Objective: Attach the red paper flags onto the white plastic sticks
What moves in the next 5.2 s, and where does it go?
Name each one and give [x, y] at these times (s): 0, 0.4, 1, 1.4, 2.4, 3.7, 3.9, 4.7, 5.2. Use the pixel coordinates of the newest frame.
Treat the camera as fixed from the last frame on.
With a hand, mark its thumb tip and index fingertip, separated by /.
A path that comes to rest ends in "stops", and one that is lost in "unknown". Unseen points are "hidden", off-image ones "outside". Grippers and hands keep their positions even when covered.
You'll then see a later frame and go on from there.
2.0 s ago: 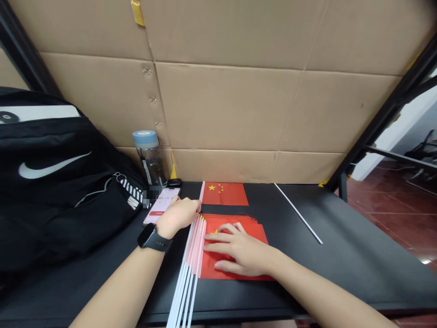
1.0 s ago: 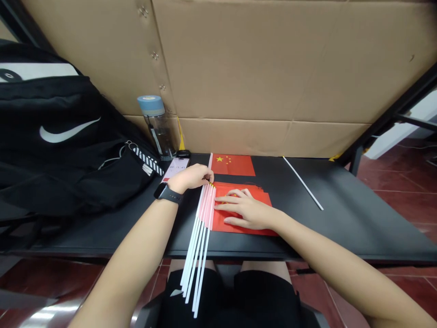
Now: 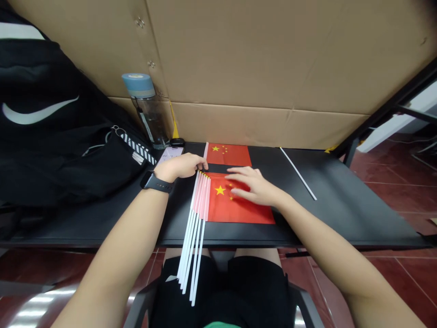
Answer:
red paper flag with yellow stars: [227, 154] [227, 154] [227, 154] [227, 154] [232, 158] [227, 156] [223, 163] [220, 180] [225, 180]
white plastic stick with yellow tip: [298, 173] [295, 169] [286, 161] [258, 165] [255, 166] [245, 172] [246, 177] [243, 193] [303, 140]
left hand: [194, 169]/[206, 171] [208, 162]/[209, 158] [209, 161]/[209, 157] [210, 162]/[209, 157] [216, 159]/[216, 150] [205, 139]/[211, 139] [206, 144]/[209, 143] [215, 164]/[214, 160] [230, 156]/[229, 160]
right hand: [234, 189]/[227, 179] [288, 165]/[290, 158] [281, 163]/[275, 156] [252, 165]/[245, 163] [249, 165]/[244, 168] [247, 170]/[239, 172] [246, 176]/[238, 179] [244, 192]/[239, 194] [286, 147]/[287, 148]

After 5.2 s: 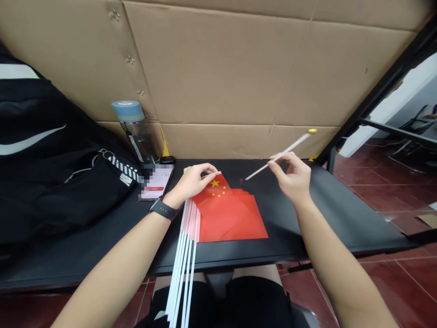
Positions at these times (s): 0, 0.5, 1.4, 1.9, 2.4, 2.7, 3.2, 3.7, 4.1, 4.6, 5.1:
red paper flag with yellow stars: [216, 197] [222, 203] [225, 207] [225, 209] stops
white plastic stick with yellow tip: [280, 156] [275, 158] [276, 161] [275, 163] [275, 162] [275, 163] [278, 161] [280, 162] [279, 163] stops
left hand: [219, 173]/[218, 176] [224, 177]/[225, 177] [226, 180]/[227, 179] [225, 180]/[229, 181] [226, 180]/[229, 182] [228, 180]/[230, 183] [229, 181]/[232, 182] [230, 184]/[232, 185] stops
right hand: [269, 162]/[270, 162] [281, 153]/[279, 157] [282, 154]/[282, 161] [280, 155]/[280, 161] [280, 155]/[279, 160] [277, 155]/[278, 161] [280, 154]/[281, 160] [283, 152]/[284, 161] [281, 153]/[282, 160] stops

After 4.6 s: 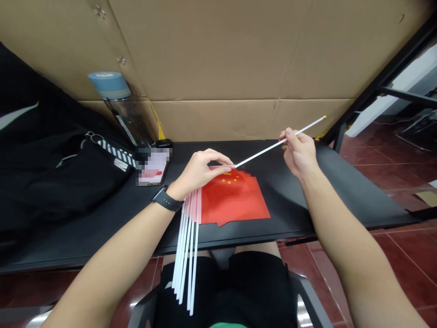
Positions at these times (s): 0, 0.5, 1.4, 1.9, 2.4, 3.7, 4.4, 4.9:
white plastic stick with yellow tip: [281, 142] [281, 142] [293, 135] [289, 136] [288, 138] [292, 138] [296, 139] [300, 138]
left hand: [232, 168]/[234, 169] [232, 169]/[235, 168] [232, 168]/[230, 166] [233, 166]/[229, 161] [234, 167]/[225, 164] stops
right hand: [287, 128]/[285, 139] [287, 128]/[285, 139] [299, 123]/[294, 135] [300, 123]/[293, 136] [306, 125]/[296, 136] [308, 128]/[300, 137] [306, 131]/[297, 140] [298, 136]/[292, 141]

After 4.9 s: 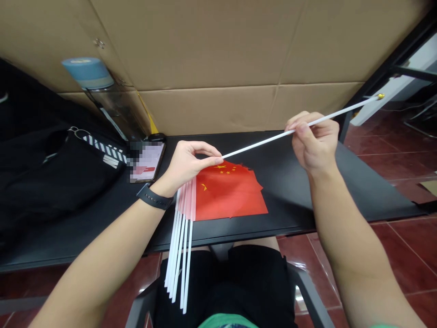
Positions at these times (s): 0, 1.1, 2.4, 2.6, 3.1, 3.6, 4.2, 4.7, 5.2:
red paper flag with yellow stars: [227, 183] [230, 192] [230, 195] [230, 195] [219, 182] [237, 184] [232, 191] stops
white plastic stick with yellow tip: [300, 128] [245, 158] [202, 210] [197, 214] [171, 197] [195, 221] [194, 232] [198, 235] [198, 235]
left hand: [226, 160]/[221, 158] [232, 173]/[234, 164] [230, 166]/[225, 151] [229, 163]/[223, 149] [213, 146]/[215, 135] [200, 167]/[205, 160] [197, 178]/[198, 173] [206, 159]/[207, 152] [206, 156]/[206, 149]
right hand: [298, 125]/[291, 131] [263, 128]/[262, 142] [249, 143]/[234, 145] [242, 155]/[228, 152] [241, 181]/[236, 179] [254, 166]/[266, 171] [244, 178]/[254, 176] [245, 162]/[243, 154] [242, 153]/[245, 143]

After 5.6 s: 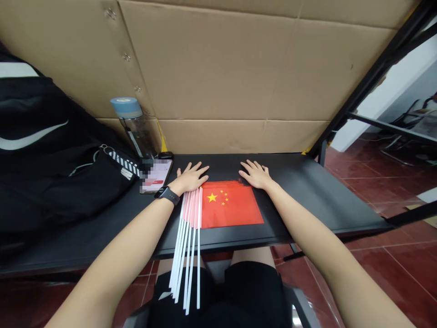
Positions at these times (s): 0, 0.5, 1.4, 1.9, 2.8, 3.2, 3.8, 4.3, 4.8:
red paper flag with yellow stars: [230, 204] [230, 204] [230, 204] [230, 204] [247, 199] [248, 194] [241, 187] [245, 189] [246, 191]
white plastic stick with yellow tip: [199, 243] [199, 243] [199, 243] [199, 243] [221, 232] [233, 227] [233, 225] [244, 224] [244, 225]

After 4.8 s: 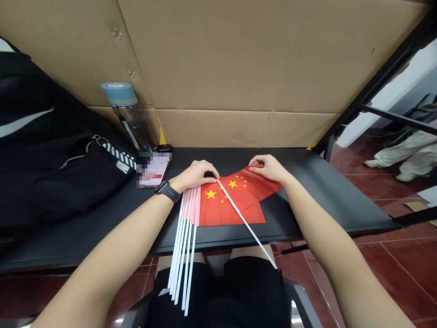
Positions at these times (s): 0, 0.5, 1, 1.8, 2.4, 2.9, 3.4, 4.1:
red paper flag with yellow stars: [249, 187] [247, 177] stops
white plastic stick with yellow tip: [246, 222] [255, 207] [249, 197] [234, 184] [222, 176] [209, 168] [204, 163] [199, 142]
left hand: [219, 180]/[219, 180] [220, 177]/[219, 178] [214, 169]/[215, 171] [207, 165]/[213, 165] [210, 166]/[213, 168] [214, 169]/[216, 173] [214, 169]/[218, 172] [190, 143]/[196, 143]
right hand: [248, 169]/[250, 168] [228, 186]/[236, 185] [229, 186]/[237, 190] [231, 186]/[241, 191] [231, 187]/[241, 192] [232, 187]/[242, 193] [235, 186]/[242, 192] [261, 178]/[267, 182]

